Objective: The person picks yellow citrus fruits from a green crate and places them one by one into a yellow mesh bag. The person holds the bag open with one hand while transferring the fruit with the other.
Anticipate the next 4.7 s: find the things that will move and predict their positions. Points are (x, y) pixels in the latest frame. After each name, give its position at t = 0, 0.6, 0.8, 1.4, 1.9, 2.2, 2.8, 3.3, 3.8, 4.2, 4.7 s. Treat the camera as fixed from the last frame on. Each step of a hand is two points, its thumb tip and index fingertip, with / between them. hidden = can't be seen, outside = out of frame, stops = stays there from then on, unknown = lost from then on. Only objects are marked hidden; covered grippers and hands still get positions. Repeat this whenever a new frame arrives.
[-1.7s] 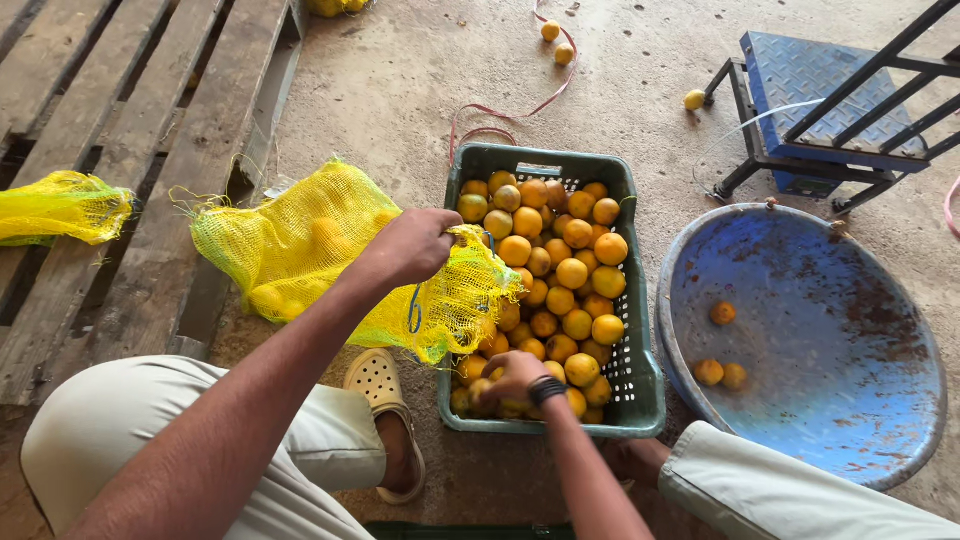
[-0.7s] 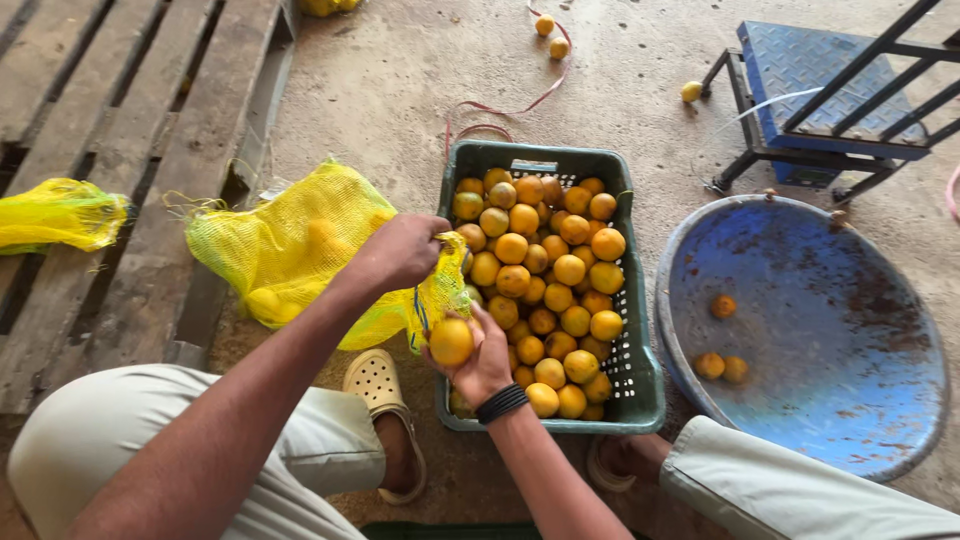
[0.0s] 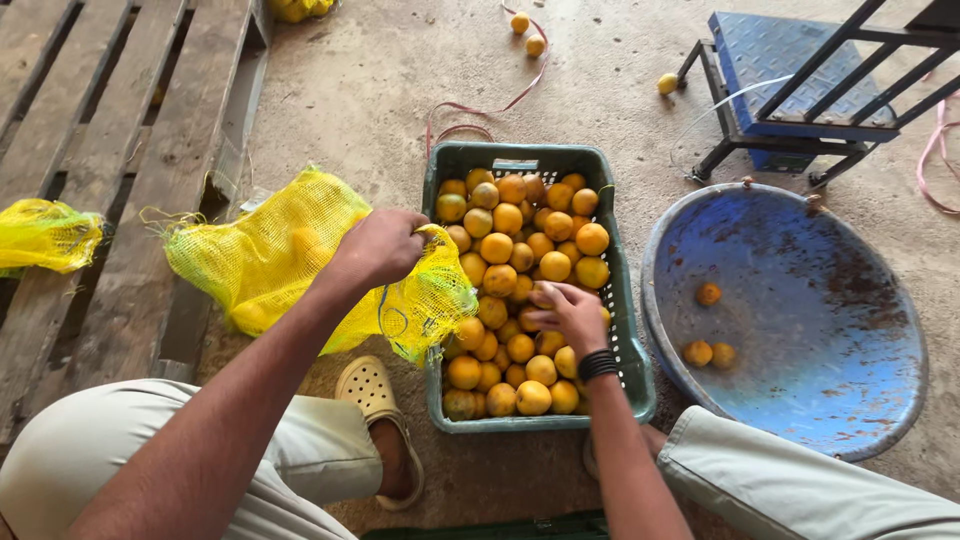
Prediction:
yellow citrus fruit: (570, 361) (566, 362) (579, 328) (539, 365) (561, 318) (556, 299) hidden hidden hidden hidden hidden
orange citrus fruit: (533, 397) (533, 397) (533, 397) (533, 397) (533, 397) (533, 397) (533, 397) (534, 400) (536, 347) (581, 299) (572, 288)
left hand: (427, 234)/(433, 226) (433, 231)/(440, 224) (426, 236)/(438, 227) (423, 244)/(436, 230) (429, 242)/(437, 230) (426, 246)/(438, 234) (439, 242)/(447, 229) (434, 249)/(447, 234) (434, 250)/(447, 237) stops
right hand: (544, 288)/(536, 289) (560, 355)/(564, 336) (599, 316)/(582, 314) (529, 373)/(547, 347) (580, 298)/(557, 298) (564, 266)/(535, 286) (501, 285)/(469, 293) (513, 394)/(546, 360) (541, 328)/(530, 331) (594, 296)/(575, 273) (593, 282)/(577, 273)

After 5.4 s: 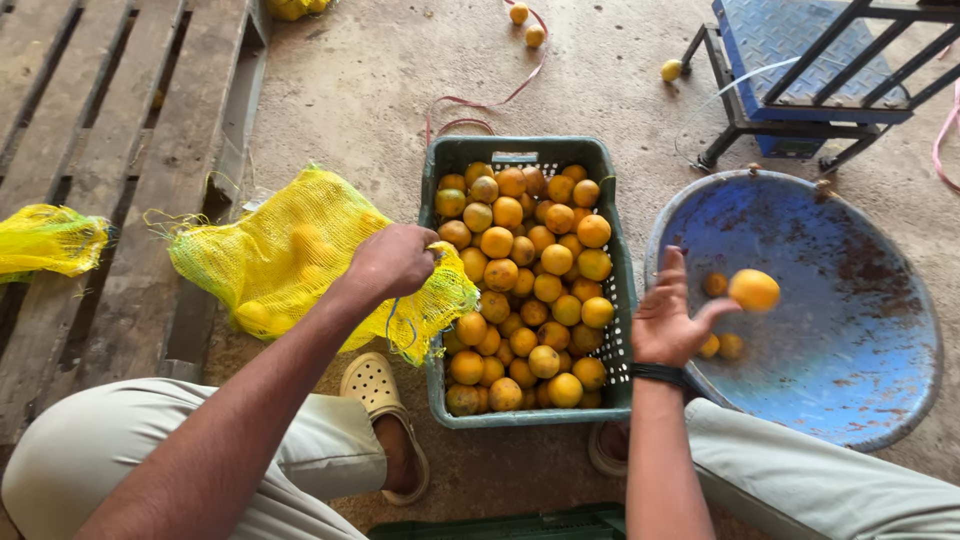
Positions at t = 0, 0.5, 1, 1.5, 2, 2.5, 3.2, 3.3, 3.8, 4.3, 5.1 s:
orange citrus fruit: (753, 289) (679, 322) stops
yellow citrus fruit: hidden (539, 354) (555, 321) (586, 300) (509, 295) (437, 307) hidden hidden hidden hidden hidden
blemished citrus fruit: hidden hidden hidden hidden hidden hidden hidden hidden (536, 355) (526, 291) (717, 297)
right hand: (714, 289)/(668, 255) (531, 358)/(545, 337) (564, 318)/(553, 308) (595, 291)/(576, 284) (519, 289)/(503, 284) (439, 299)/(428, 309) (544, 329)/(541, 313) (546, 340)/(539, 320) (543, 351)/(544, 334) (533, 304)/(548, 283) (586, 306)/(593, 281)

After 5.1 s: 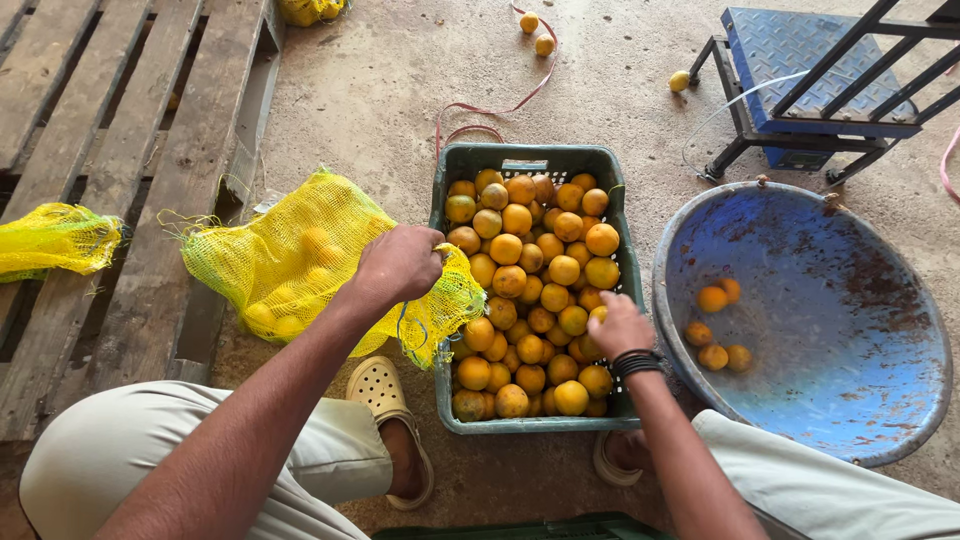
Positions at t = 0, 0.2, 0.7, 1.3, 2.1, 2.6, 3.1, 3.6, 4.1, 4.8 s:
yellow citrus fruit: (600, 316) (601, 319) (526, 322) (446, 311) hidden hidden hidden hidden hidden hidden
brownish citrus fruit: hidden hidden hidden hidden (583, 351) (561, 350) (499, 311) (491, 296) (467, 312) (530, 308)
right hand: (597, 317)/(605, 293) (594, 338)/(599, 303) (532, 302)/(509, 311) (474, 302)/(442, 318) (581, 362)/(594, 335) (562, 337)/(568, 336) (524, 299)/(508, 277) (483, 314)/(499, 255) (456, 329)/(467, 280) (572, 276)/(554, 262)

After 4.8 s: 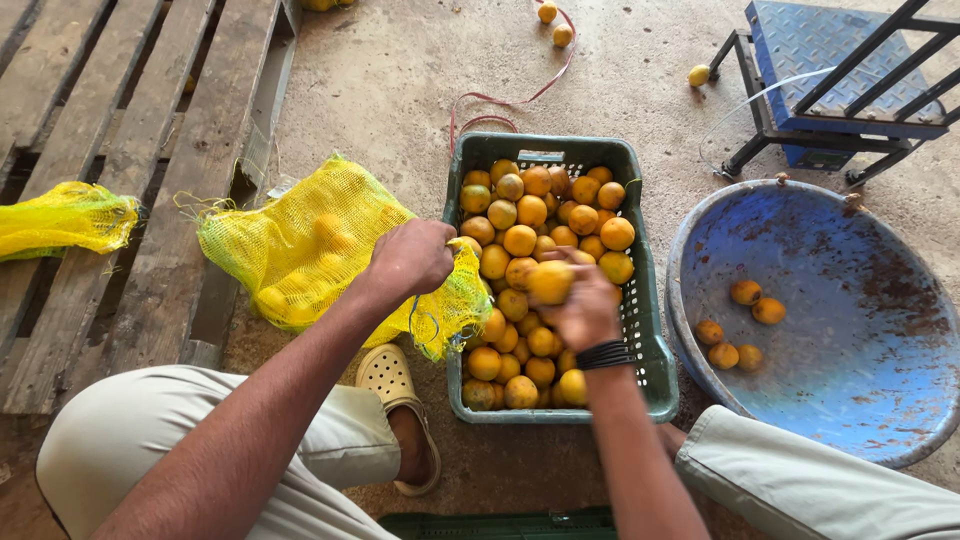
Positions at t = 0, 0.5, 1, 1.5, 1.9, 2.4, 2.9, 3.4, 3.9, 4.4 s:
brownish citrus fruit: (550, 282) (804, 352) (739, 321) stops
yellow citrus fruit: hidden hidden (572, 330) (558, 311) (496, 318) hidden hidden hidden hidden hidden
yellow citrus fruit: (574, 387) (574, 387) (574, 387) (574, 387) (574, 387) (574, 387) (566, 387) (560, 298) (507, 313) (451, 295)
right hand: (581, 266)/(563, 251) (722, 294)/(697, 258) (568, 350)/(568, 321) (587, 303)/(558, 298) (501, 293)/(479, 305) (517, 283)/(498, 299) (553, 396)/(570, 366) (578, 271)/(536, 281) (514, 279)/(488, 296) (503, 279)/(464, 284)

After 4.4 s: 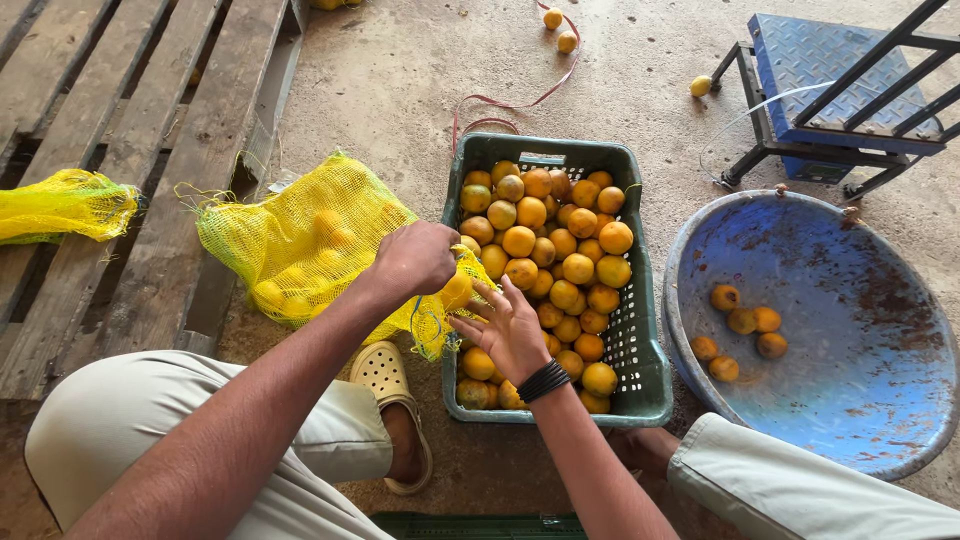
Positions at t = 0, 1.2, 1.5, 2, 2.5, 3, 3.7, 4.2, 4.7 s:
yellow citrus fruit: hidden (483, 326) (516, 321) (583, 285) (512, 269) (526, 274) (539, 279) (769, 301) (749, 381)
right hand: (505, 277)/(466, 282) (488, 348)/(488, 292) (506, 337)/(537, 285) (605, 267)/(560, 273) (542, 263)/(505, 263) (548, 264)/(526, 255) (553, 265)/(533, 269) (746, 301)/(699, 260) (501, 312)/(515, 279)

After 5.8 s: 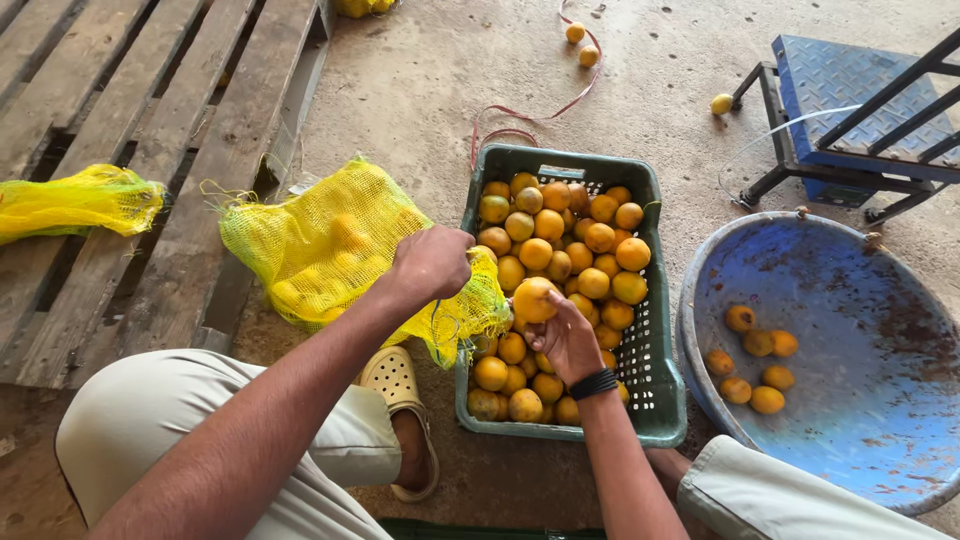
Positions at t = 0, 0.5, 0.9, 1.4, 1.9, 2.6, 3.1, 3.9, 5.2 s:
orange citrus fruit: (535, 300) (543, 298) (543, 290) (576, 293) (627, 282) hidden hidden hidden hidden
yellow citrus fruit: (490, 374) (490, 374) (490, 374) (490, 374) (490, 374) (490, 374) (492, 373) (535, 310) hidden
right hand: (555, 295)/(531, 287) (541, 300)/(540, 272) (556, 285)/(535, 263) (595, 278)/(580, 278) (664, 285)/(632, 269) (534, 282)/(497, 278) (496, 379)/(490, 348) (543, 298)/(513, 309) (513, 394)/(535, 383)

